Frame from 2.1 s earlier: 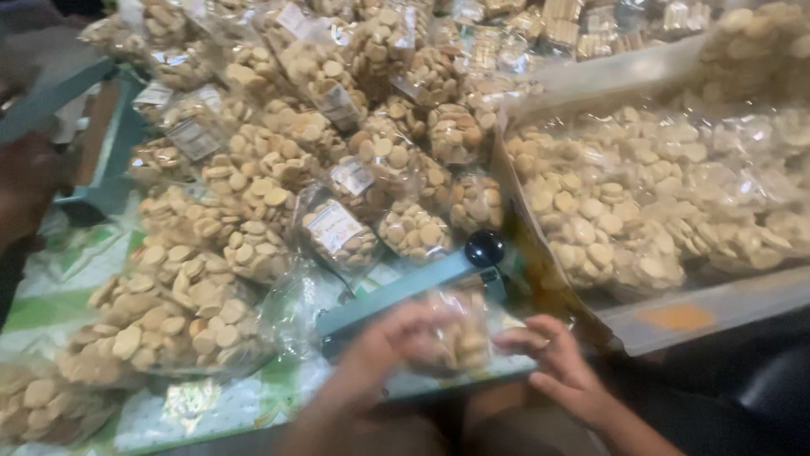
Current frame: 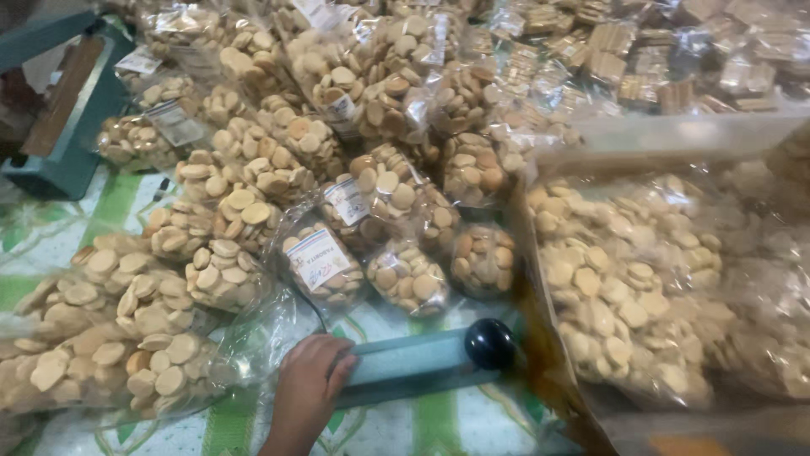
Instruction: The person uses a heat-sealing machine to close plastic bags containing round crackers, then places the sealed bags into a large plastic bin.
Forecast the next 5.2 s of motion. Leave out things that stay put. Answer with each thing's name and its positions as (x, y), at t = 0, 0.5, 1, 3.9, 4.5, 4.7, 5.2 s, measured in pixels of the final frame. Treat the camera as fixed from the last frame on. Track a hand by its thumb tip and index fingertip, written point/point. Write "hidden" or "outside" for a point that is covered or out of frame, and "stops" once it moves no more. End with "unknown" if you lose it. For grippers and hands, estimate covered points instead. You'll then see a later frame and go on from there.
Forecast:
blue heat sealer with black knob: (415, 366) (416, 346) (415, 348) (400, 358) stops
clear cracker bag with Paborita label: hidden hidden hidden (391, 415) (422, 423) (415, 420) (427, 433)
clear bag of pale round crackers: hidden (634, 226) (650, 237) (588, 201) (589, 192) stops
left hand: (352, 358)/(345, 346) (371, 373)/(351, 334) (359, 376)/(350, 339) outside/(354, 393) outside/(375, 417) outside/(364, 404) outside/(390, 387)
right hand: (750, 150)/(770, 138) (710, 192)/(738, 174) (698, 314)/(694, 280) (646, 265)/(635, 246) outside/(453, 388) (471, 455)/(457, 377) (471, 443)/(451, 368)

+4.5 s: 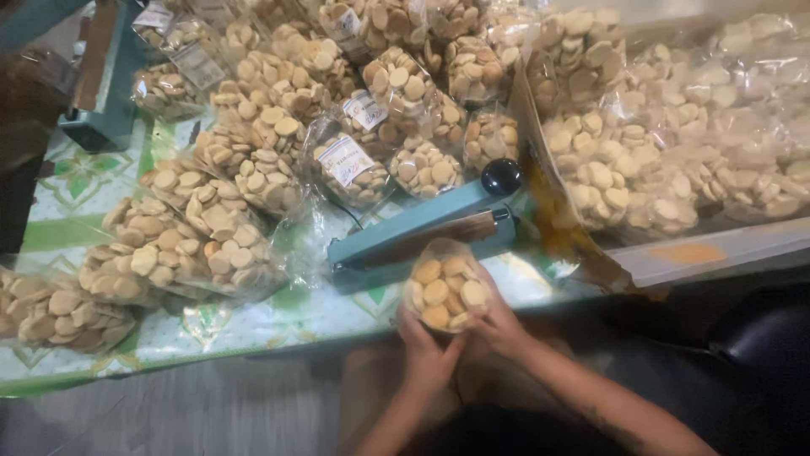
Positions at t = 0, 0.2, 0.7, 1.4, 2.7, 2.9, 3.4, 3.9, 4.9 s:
left hand: (466, 332)/(405, 295) (455, 339)/(394, 282) (458, 338)/(415, 257) (402, 272)/(421, 250) (429, 307)/(426, 268) (424, 299)/(426, 272) (423, 296)/(426, 278) (430, 279)/(421, 272) (433, 286)/(427, 276)
right hand: (466, 316)/(470, 258) (491, 296)/(473, 250) (489, 279)/(467, 238) (461, 264)/(452, 249) (453, 303)/(450, 268) (457, 292)/(455, 282) (457, 282)/(452, 278) (449, 269)/(444, 266) (449, 276)/(445, 271)

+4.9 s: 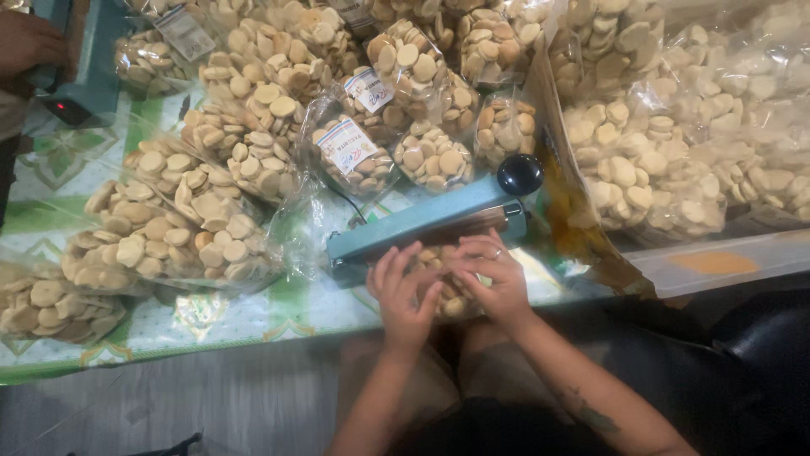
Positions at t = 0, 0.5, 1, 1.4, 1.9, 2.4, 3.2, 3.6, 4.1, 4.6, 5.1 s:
clear cracker bag with Paborita label: (448, 282) (449, 284) (453, 285) (452, 284) (453, 283) (456, 283) (474, 290) (483, 285) (487, 292) (480, 298) (487, 303)
left hand: (442, 285)/(436, 274) (434, 277)/(434, 272) (449, 277)/(442, 265) (448, 270)/(446, 264) (445, 278)/(439, 269) (438, 281)/(432, 275) (439, 241)/(432, 249) (426, 246)/(420, 247) (430, 227)/(435, 221) (442, 225)/(445, 224) (449, 229)/(455, 223)
right hand: (459, 273)/(455, 268) (462, 271)/(455, 264) (458, 270)/(458, 263) (459, 268)/(462, 259) (466, 271)/(466, 261) (469, 269)/(470, 266) (475, 239)/(476, 221) (467, 227)/(466, 208) (471, 229)/(473, 218) (475, 223)/(472, 215) (491, 177)/(499, 168)

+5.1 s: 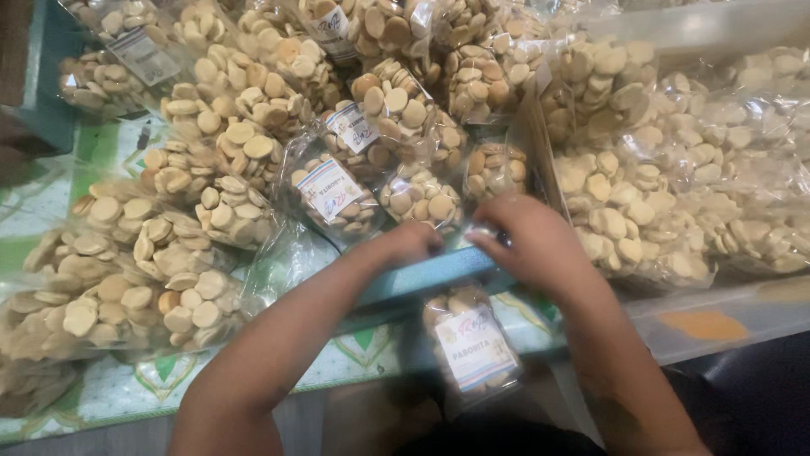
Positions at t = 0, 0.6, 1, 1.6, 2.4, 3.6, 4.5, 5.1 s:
clear cracker bag with Paborita label: (471, 342) (469, 343) (463, 345) (463, 334) (463, 337) (464, 339) (464, 349) (444, 347)
left hand: (431, 264)/(437, 256) (430, 265)/(435, 261) (431, 265)/(436, 261) (417, 280)/(413, 282) (427, 312)/(448, 314) (427, 307)/(453, 314) (451, 337)/(441, 306) (445, 385)/(420, 304)
right hand: (483, 233)/(491, 221) (458, 238)/(473, 237) (453, 241)/(471, 239) (456, 237)/(469, 236) (463, 237)/(473, 238) (463, 238)/(476, 238) (455, 216)/(471, 211) (469, 348)/(472, 329)

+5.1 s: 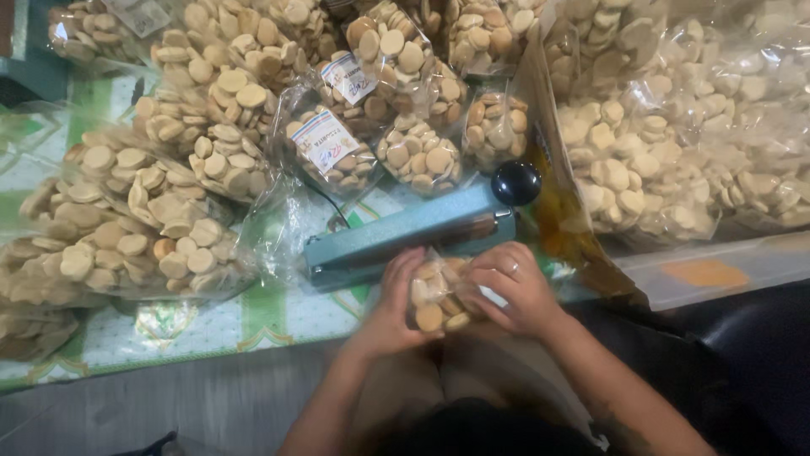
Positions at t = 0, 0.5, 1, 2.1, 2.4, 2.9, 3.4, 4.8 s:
clear cracker bag with Paborita label: (442, 295) (458, 298) (453, 297) (448, 314) (437, 302) (435, 301) (440, 300) hidden
clear bag of pale round crackers: (611, 38) (611, 38) (611, 38) (611, 38) (611, 38) (611, 38) (611, 38) (600, 99)
left hand: (443, 336)/(418, 256) (449, 300)/(454, 274) (446, 304)/(438, 300) (419, 329)/(431, 318) (431, 324)/(433, 312) (421, 307)/(428, 302) (423, 317)/(430, 305) (419, 357)/(406, 227)
right hand: (467, 297)/(471, 277) (465, 293)/(465, 284) (472, 291)/(474, 280) (508, 315)/(477, 256) (459, 304)/(454, 281) (480, 270)/(477, 266) (502, 291)/(479, 261) outside

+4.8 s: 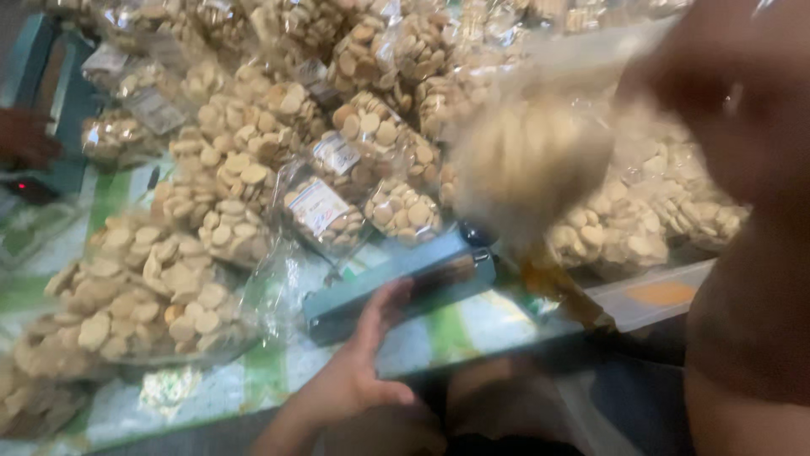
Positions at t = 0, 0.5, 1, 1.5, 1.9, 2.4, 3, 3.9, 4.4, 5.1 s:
clear bag of pale round crackers: (532, 165) (425, 339) (429, 339) (423, 338) (417, 347) (429, 344) (415, 351) (438, 338) (444, 340) (441, 328)
left hand: (413, 398)/(395, 281) (449, 380)/(393, 318) (448, 367)/(382, 315) (451, 370)/(387, 318) (450, 370)/(388, 318) (452, 371)/(399, 317) (447, 377)/(384, 319) (448, 386)/(383, 307) (415, 373)/(418, 336) (403, 358)/(413, 356)
right hand: (627, 93)/(621, 95) (463, 328)/(458, 294) (461, 352)/(455, 294) (451, 326)/(454, 316) (428, 332)/(418, 315) (458, 379)/(462, 310) (422, 359)/(413, 332) (469, 330)/(457, 282) (488, 340)/(479, 317) (435, 363)/(434, 355)

